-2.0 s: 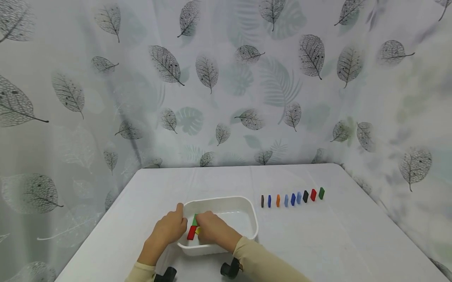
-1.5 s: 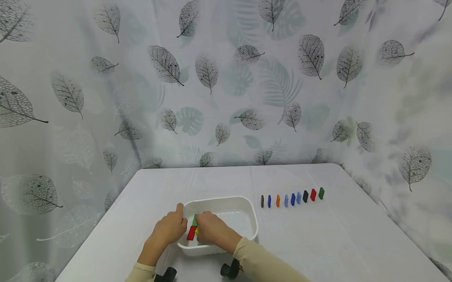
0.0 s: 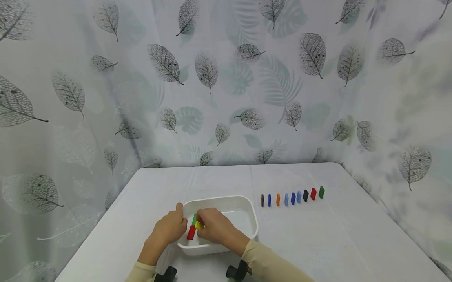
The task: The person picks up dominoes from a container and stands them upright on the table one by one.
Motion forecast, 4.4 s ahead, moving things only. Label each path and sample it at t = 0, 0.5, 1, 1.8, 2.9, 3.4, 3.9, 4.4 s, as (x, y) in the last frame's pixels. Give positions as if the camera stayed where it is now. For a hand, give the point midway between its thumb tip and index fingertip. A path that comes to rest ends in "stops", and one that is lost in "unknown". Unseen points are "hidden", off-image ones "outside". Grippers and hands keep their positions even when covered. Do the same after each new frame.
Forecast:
yellow domino: (198, 226) (200, 223) (200, 223) (201, 222) (205, 220) (209, 219) (213, 217) (218, 214)
right hand: (199, 228) (200, 227) (200, 227) (201, 225) (205, 224) (208, 222) (213, 220) (219, 218)

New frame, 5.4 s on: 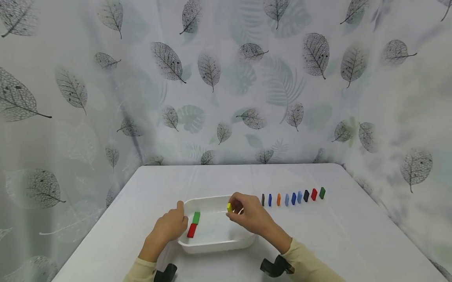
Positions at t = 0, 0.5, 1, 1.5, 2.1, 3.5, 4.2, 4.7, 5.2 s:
yellow domino: (230, 208) (239, 204) (249, 200) (255, 199) (261, 202) (263, 208) stops
right hand: (230, 211) (239, 207) (250, 204) (256, 201) (262, 205) (264, 211) stops

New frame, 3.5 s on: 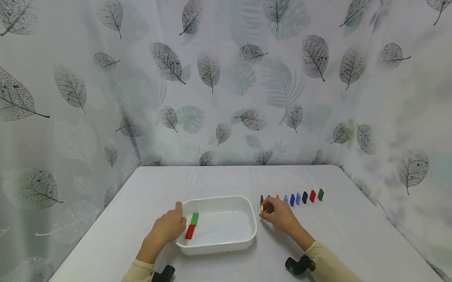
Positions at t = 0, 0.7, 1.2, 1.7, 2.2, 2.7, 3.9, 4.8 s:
green domino: (194, 219) (194, 219) (194, 219) (194, 219) (194, 219) (194, 219) (194, 219) (196, 228)
right hand: (263, 212) (263, 214) (263, 214) (264, 213) (257, 205) (233, 205) (201, 223) (197, 230)

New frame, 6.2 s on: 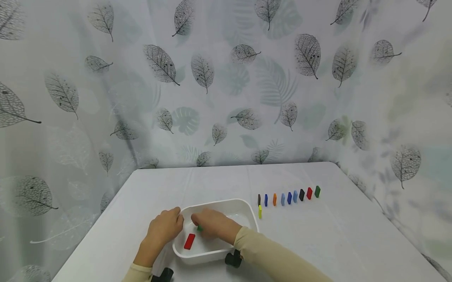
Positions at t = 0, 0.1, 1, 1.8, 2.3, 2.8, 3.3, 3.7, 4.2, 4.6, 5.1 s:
green domino: (200, 228) (200, 228) (201, 228) (205, 223) (206, 220) (211, 217) (218, 213) (225, 209) (232, 205) (239, 202) (252, 197)
right hand: (203, 231) (203, 231) (204, 233) (205, 228) (206, 225) (211, 222) (219, 218) (225, 215) (232, 210) (240, 206) (252, 201)

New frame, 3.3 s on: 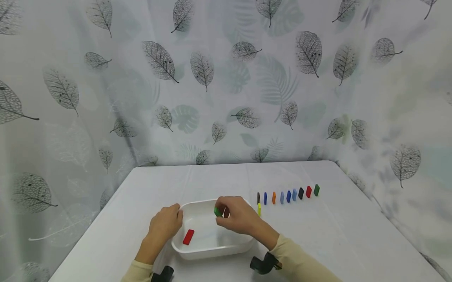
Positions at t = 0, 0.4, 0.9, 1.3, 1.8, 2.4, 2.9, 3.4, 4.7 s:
green domino: (218, 211) (224, 208) (232, 203) (238, 200) (251, 195) (261, 196) (264, 198) (266, 202) (266, 208)
right hand: (218, 217) (224, 214) (232, 208) (239, 205) (251, 199) (262, 199) (265, 202) (266, 207) (267, 210)

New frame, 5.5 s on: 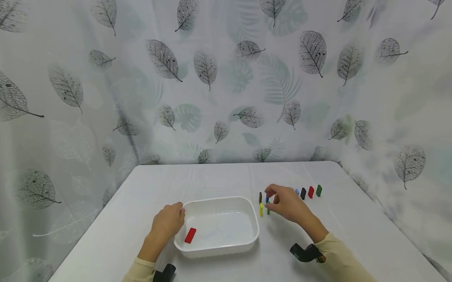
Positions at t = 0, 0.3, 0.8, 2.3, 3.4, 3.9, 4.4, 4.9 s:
red domino: (190, 235) (190, 235) (190, 235) (192, 239) (193, 234) (193, 226) (196, 222) (199, 219)
right hand: (267, 202) (246, 203) (214, 220) (193, 242) (194, 237) (194, 229) (198, 226) (201, 223)

